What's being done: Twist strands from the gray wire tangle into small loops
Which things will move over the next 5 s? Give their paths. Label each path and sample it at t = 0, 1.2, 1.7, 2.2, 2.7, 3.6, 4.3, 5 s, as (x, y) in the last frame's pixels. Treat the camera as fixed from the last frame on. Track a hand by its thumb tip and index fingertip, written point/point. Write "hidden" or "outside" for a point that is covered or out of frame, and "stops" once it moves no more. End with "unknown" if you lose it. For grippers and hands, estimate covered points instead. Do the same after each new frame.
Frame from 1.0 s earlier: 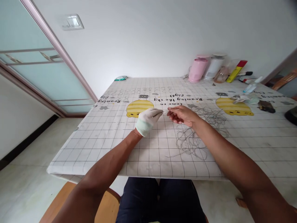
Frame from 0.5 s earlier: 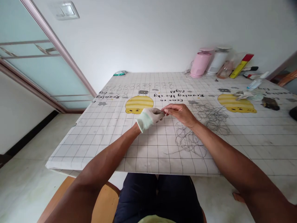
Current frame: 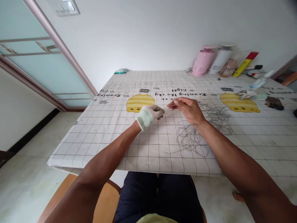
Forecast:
thin gray wire strand: (166, 110) (168, 105) (165, 105) (158, 105) (162, 102) (159, 106) (167, 101) (165, 106)
left hand: (162, 113)/(163, 116) (159, 100)/(162, 109) (158, 98)/(161, 108) (153, 103)/(156, 103) (153, 99)/(153, 96) (154, 107)/(154, 113) (164, 104)/(165, 106) (161, 103)/(165, 104)
right hand: (175, 101)/(171, 104) (182, 96)/(176, 100) (179, 97)/(173, 100) (171, 103)/(165, 105) (178, 97)/(173, 99) (173, 100)/(167, 102) (181, 95)/(177, 96) (169, 104)/(168, 106)

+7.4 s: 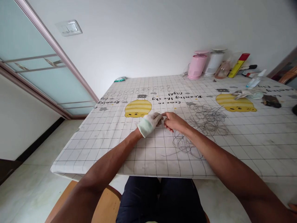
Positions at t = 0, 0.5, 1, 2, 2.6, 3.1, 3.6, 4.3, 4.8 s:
thin gray wire strand: (164, 118) (161, 116) (162, 117) (162, 113) (162, 113) (160, 111) (160, 117) (161, 114) (163, 111)
left hand: (161, 117)/(162, 121) (158, 112)/(160, 115) (160, 113)/(161, 119) (158, 114)/(159, 115) (161, 115)/(160, 117) (158, 111)/(157, 113) (159, 113)/(159, 116) (158, 111)/(161, 112) (162, 113)/(163, 113)
right hand: (165, 124)/(160, 116) (162, 116)/(161, 110) (164, 119)/(158, 118) (165, 112)/(160, 112) (165, 111)/(161, 112) (165, 112)/(160, 111) (166, 118)/(160, 121) (165, 115)/(161, 118) (166, 110)/(162, 111)

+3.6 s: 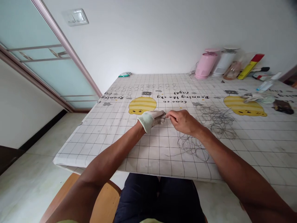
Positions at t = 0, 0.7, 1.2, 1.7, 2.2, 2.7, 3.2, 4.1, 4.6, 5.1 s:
thin gray wire strand: (166, 115) (167, 112) (170, 110) (169, 114) (167, 113) (167, 112) (169, 114) (171, 110) (176, 109) (142, 95)
left hand: (165, 112)/(165, 114) (164, 110)/(167, 111) (168, 111)/(169, 111) (168, 114)/(169, 116) (166, 112)/(167, 113) (167, 114)/(166, 119) (169, 115)/(170, 121) (170, 113)/(168, 117) (170, 116)/(165, 125) (175, 128)/(171, 131)
right hand: (172, 118)/(166, 120) (171, 114)/(167, 117) (173, 109)/(169, 110) (169, 114)/(167, 119) (168, 111)/(168, 115) (166, 110)/(168, 112) (169, 109)/(169, 114) (174, 103)/(171, 108) (176, 102)/(176, 106) (141, 93)/(144, 94)

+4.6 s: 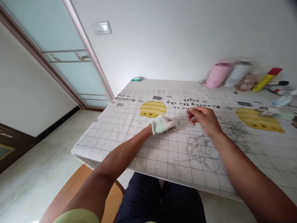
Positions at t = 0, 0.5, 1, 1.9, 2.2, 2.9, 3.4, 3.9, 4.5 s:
thin gray wire strand: (187, 115) (154, 99) (148, 99) hidden hidden hidden hidden hidden hidden
thin gray wire strand: hidden hidden hidden hidden hidden hidden (184, 134) (198, 120) (213, 106)
left hand: (181, 122)/(174, 129) (183, 133)/(179, 136) (181, 134)/(183, 132) (172, 115)/(170, 124) (172, 116)/(170, 125) (174, 118)/(171, 126) stops
right hand: (187, 108)/(187, 113) (153, 97)/(155, 98) (148, 98)/(149, 98) (199, 107)/(202, 107) (199, 128)/(200, 131) (191, 127)/(191, 130) (186, 136)/(191, 139) (197, 117)/(202, 120) (214, 99)/(216, 105)

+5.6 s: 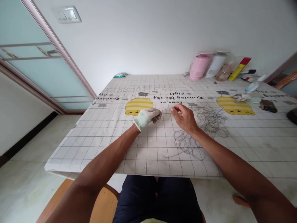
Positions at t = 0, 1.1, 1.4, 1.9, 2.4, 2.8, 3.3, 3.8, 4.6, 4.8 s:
thin gray wire strand: (168, 110) (167, 116) (166, 114) (166, 113) (166, 112) (168, 110) (167, 112) (167, 116) (167, 118) (170, 108)
left hand: (160, 112)/(161, 115) (169, 118)/(164, 122) (166, 115)/(162, 120) (165, 114)/(162, 118) (164, 113)/(162, 117) (160, 108)/(163, 112) (163, 113)/(164, 116) (162, 118)/(162, 120) (162, 117)/(162, 121) (156, 103)/(160, 112)
right hand: (171, 109)/(173, 113) (169, 111)/(164, 113) (174, 107)/(168, 111) (177, 105)/(173, 110) (177, 106)/(172, 111) (181, 103)/(176, 107) (181, 104)/(174, 108) (180, 109)/(174, 116) (177, 116)/(174, 119) (181, 106)/(178, 109)

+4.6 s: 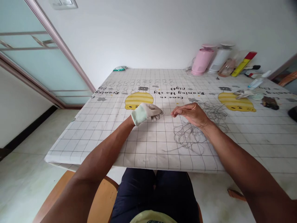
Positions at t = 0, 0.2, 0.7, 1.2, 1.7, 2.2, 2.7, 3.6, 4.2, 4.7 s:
thin gray wire strand: (167, 113) (170, 103) (168, 105) (167, 109) (165, 105) (167, 109) (169, 111) (170, 110) (167, 109) (168, 108)
left hand: (162, 112)/(162, 115) (157, 97)/(160, 107) (165, 103)/(167, 104) (165, 104)/(165, 110) (162, 100)/(162, 104) (165, 108)/(167, 111) (167, 112)/(168, 115) (166, 112)/(167, 115) (165, 107)/(165, 110) (164, 110)/(167, 110)
right hand: (177, 111)/(175, 114) (182, 101)/(179, 103) (174, 103)/(170, 104) (172, 107)/(170, 111) (176, 103)/(168, 104) (169, 108)/(169, 106) (168, 110)/(169, 108) (171, 103)/(173, 113) (169, 106)/(170, 108) (170, 109)/(168, 105)

